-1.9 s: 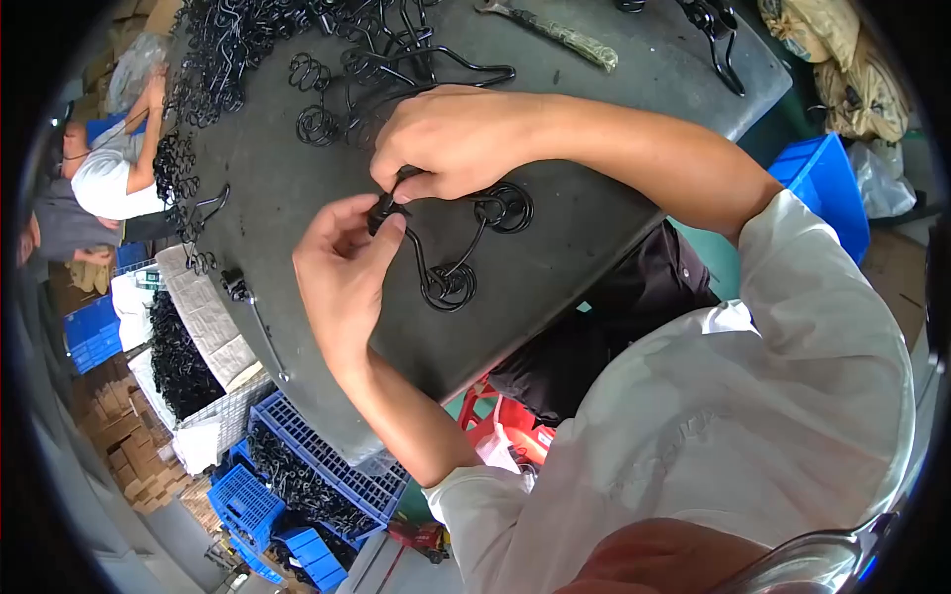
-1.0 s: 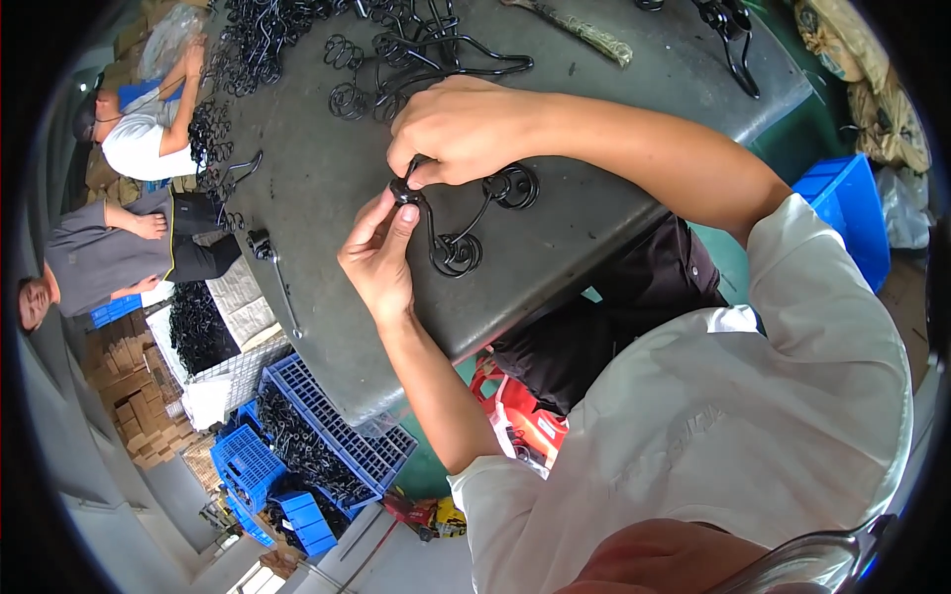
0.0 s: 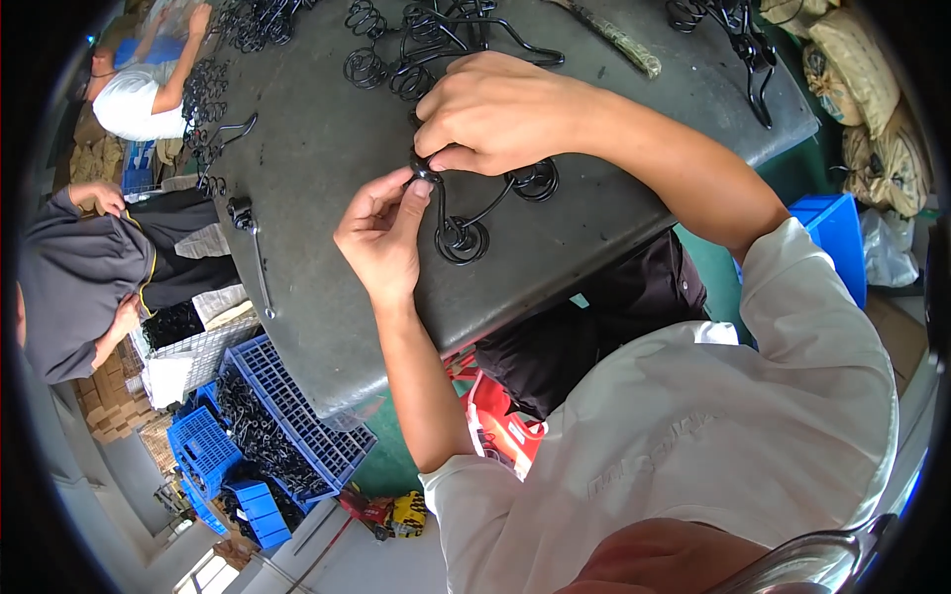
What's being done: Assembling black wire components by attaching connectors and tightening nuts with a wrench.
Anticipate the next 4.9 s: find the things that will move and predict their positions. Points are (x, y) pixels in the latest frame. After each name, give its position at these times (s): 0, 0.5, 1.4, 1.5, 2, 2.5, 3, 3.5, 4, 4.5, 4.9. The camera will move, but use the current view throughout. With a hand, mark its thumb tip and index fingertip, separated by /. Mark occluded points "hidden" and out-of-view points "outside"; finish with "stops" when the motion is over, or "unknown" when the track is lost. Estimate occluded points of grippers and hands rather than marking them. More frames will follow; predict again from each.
black cylindrical clamp connector: hidden hidden hidden hidden (460, 88) (462, 80) (451, 128) (442, 103) (417, 114) (408, 131) (399, 147)
left hand: (419, 184)/(408, 168) (435, 178)/(409, 152) (431, 174)/(416, 152) (431, 175)/(419, 151) (425, 172)/(424, 156) (423, 173)/(425, 157) (425, 174)/(421, 158) (420, 170)/(422, 149) (419, 169)/(420, 153) (419, 165)/(423, 161) (418, 167)/(425, 173)
right hand: (446, 163)/(456, 145) (449, 158)/(456, 145) (454, 152)/(453, 137) (455, 151)/(455, 136) (441, 124)/(441, 108) (464, 109)/(431, 72) (460, 153)/(432, 140) (448, 127)/(427, 104) (402, 143)/(398, 105) (410, 165)/(392, 114) (429, 154)/(406, 128)

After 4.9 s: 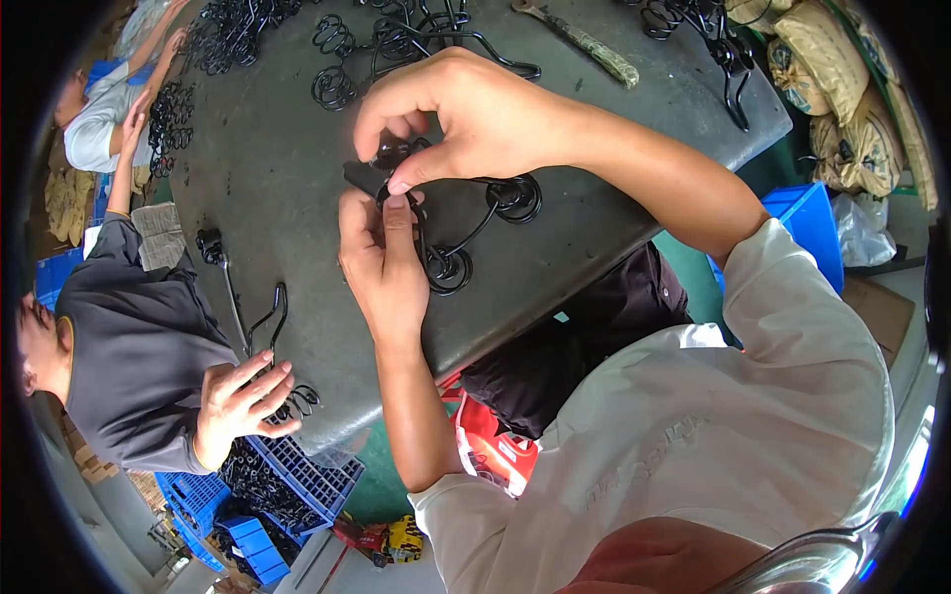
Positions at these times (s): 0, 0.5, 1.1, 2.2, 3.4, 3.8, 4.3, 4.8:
black cylindrical clamp connector: (374, 172) (378, 177) (376, 182) (388, 174) (388, 187) (388, 189) (389, 187) (393, 175)
left hand: (393, 192)/(400, 198) (396, 191)/(402, 194) (398, 192)/(400, 186) (410, 204)/(382, 171) (393, 201)/(367, 170) (385, 205)/(364, 169) (387, 200)/(364, 168) (397, 195)/(368, 163)
right hand: (406, 179)/(381, 152) (408, 189)/(399, 155) (400, 204)/(391, 162) (405, 153)/(401, 150) (409, 164)/(411, 159) (407, 170)/(403, 162) (408, 159)/(398, 155) (506, 116)/(488, 94)

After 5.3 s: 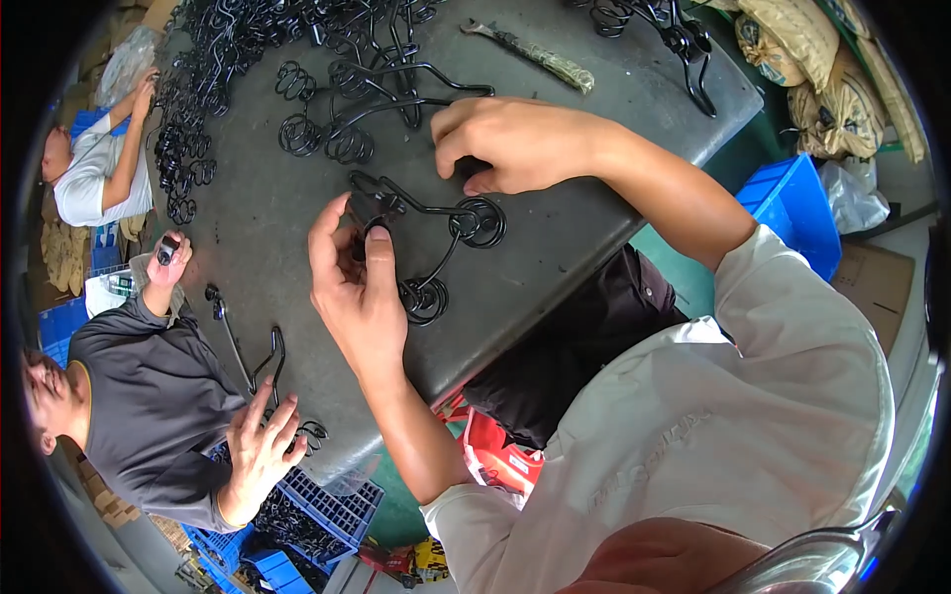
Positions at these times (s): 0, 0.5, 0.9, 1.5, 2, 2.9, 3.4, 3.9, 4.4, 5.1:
black round clamp washer: (473, 166) (429, 183) (391, 200) (390, 203) (379, 192) (388, 197) (470, 140) (469, 147) (470, 124) (472, 126)
right hand: (474, 184)/(453, 168) (442, 173)/(423, 160) (419, 212)/(390, 197) (425, 205)/(399, 197) (419, 203)/(388, 197) (415, 192)/(396, 181) (481, 155)/(457, 144) (483, 169)/(458, 143) (477, 140)/(462, 119) (478, 138)/(465, 116)

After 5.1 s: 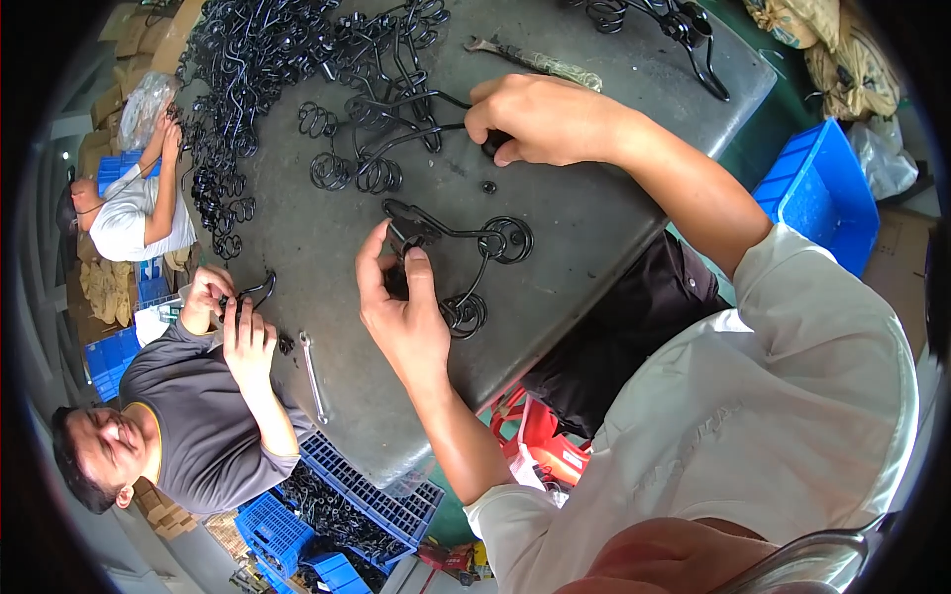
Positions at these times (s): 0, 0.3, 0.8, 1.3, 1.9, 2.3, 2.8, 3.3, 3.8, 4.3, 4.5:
black round clamp washer: (496, 144) (485, 158) (492, 161) (488, 155) (446, 188) (438, 199) (434, 218) (416, 234) (434, 214) stops
right hand: (504, 155)/(487, 136) (496, 157)/(490, 139) (495, 127)/(487, 113) (499, 166)/(483, 157) (455, 176)/(449, 186) (439, 190)/(429, 186) (432, 212)/(430, 203) (428, 223)/(416, 214) (447, 215)/(430, 205) (450, 201)/(437, 193) (452, 201)/(440, 192)

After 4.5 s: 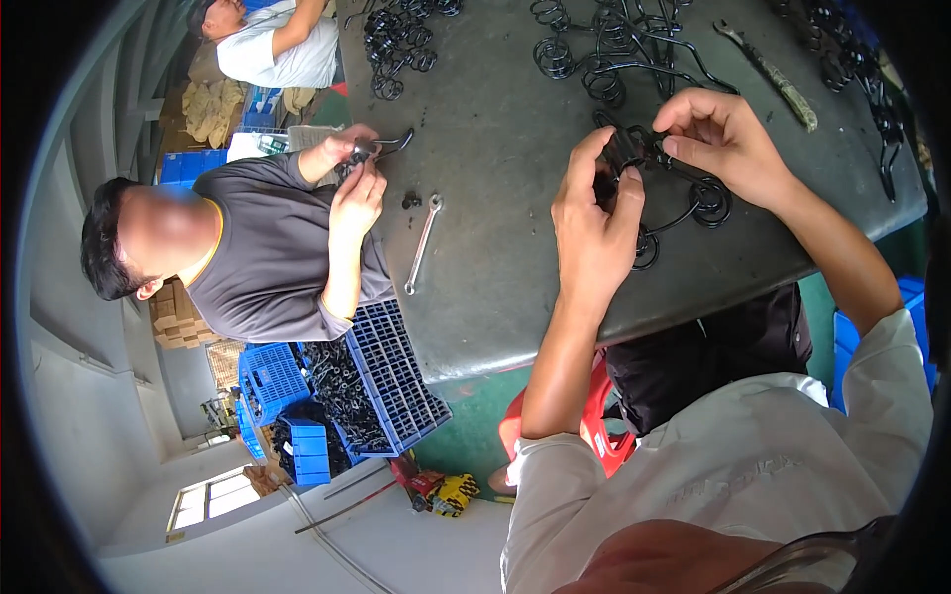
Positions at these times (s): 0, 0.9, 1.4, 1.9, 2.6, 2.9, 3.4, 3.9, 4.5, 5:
black wire frame with two coil springs: (672, 220) (658, 224) (660, 221) (655, 220) (645, 222) (652, 221) (654, 219) stops
black cylindrical clamp connector: (623, 151) (614, 157) (610, 155) (604, 155) (596, 160) (603, 163) (607, 160) stops
black round clamp washer: (652, 146) (635, 155) (635, 152) (631, 149) (630, 150) (633, 152) (628, 159) (633, 156) hidden hidden
black round clamp cap: (719, 103) (719, 103) (719, 103) (719, 103) (719, 103) (719, 103) (715, 94) (692, 119) (644, 147) (644, 145)
left hand: (630, 172)/(608, 133) (620, 179)/(599, 139) (615, 173)/(593, 134) (604, 164)/(587, 130) (603, 168)/(583, 122) (629, 187)/(585, 119) (617, 171)/(599, 123) (624, 169)/(604, 122) stops
right hand: (667, 144)/(661, 130) (649, 162)/(637, 141) (651, 164)/(636, 144) (642, 163)/(628, 141) (642, 165)/(629, 141) (641, 167)/(630, 143) (714, 99)/(705, 85) (697, 131)/(692, 112) (652, 149)/(641, 138) (657, 158)/(642, 135)

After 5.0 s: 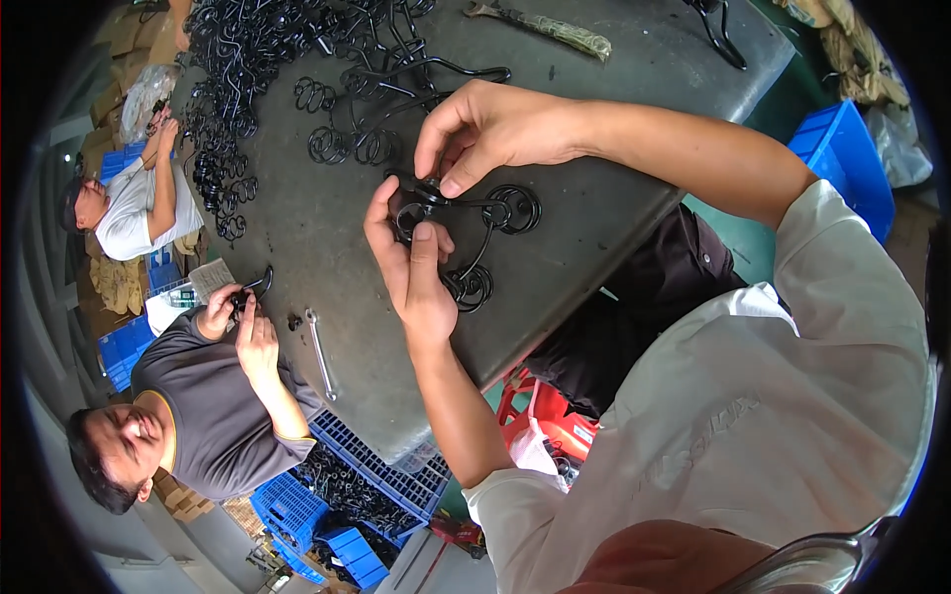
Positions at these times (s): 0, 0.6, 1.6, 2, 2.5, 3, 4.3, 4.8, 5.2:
small black nut: hidden hidden hidden hidden (473, 152) (436, 181) stops
right hand: (450, 192)/(426, 178) (449, 199)/(426, 184) (446, 187)/(436, 187) (451, 179)/(444, 181) (490, 161)/(479, 150) (448, 183)/(443, 182) (445, 186)/(440, 182) (436, 186)/(439, 183) (431, 183)/(441, 180)

